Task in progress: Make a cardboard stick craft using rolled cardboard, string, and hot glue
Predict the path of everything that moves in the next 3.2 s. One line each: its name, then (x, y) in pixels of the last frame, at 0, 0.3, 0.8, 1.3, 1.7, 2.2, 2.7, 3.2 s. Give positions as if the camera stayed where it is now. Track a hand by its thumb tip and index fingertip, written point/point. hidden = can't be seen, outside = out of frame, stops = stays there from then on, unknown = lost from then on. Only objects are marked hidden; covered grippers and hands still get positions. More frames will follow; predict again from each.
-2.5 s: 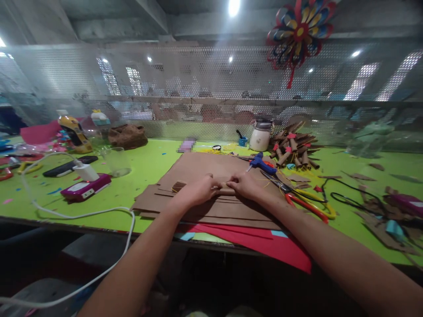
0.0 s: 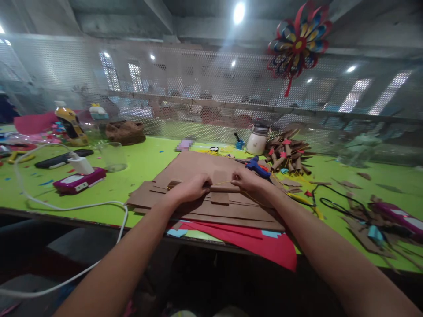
right hand: (233, 182)/(233, 183) (240, 184)/(241, 187) (248, 185)/(249, 188) (257, 194)/(255, 198) (254, 189)/(253, 188) (235, 190)/(233, 190) (239, 193)/(241, 193) (243, 194)/(245, 197)

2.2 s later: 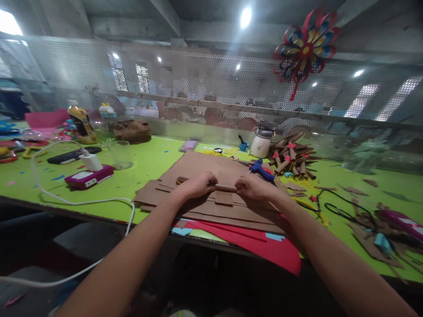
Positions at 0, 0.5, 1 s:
right hand: (240, 191)/(237, 191) (243, 194)/(245, 195) (247, 195)/(249, 199)

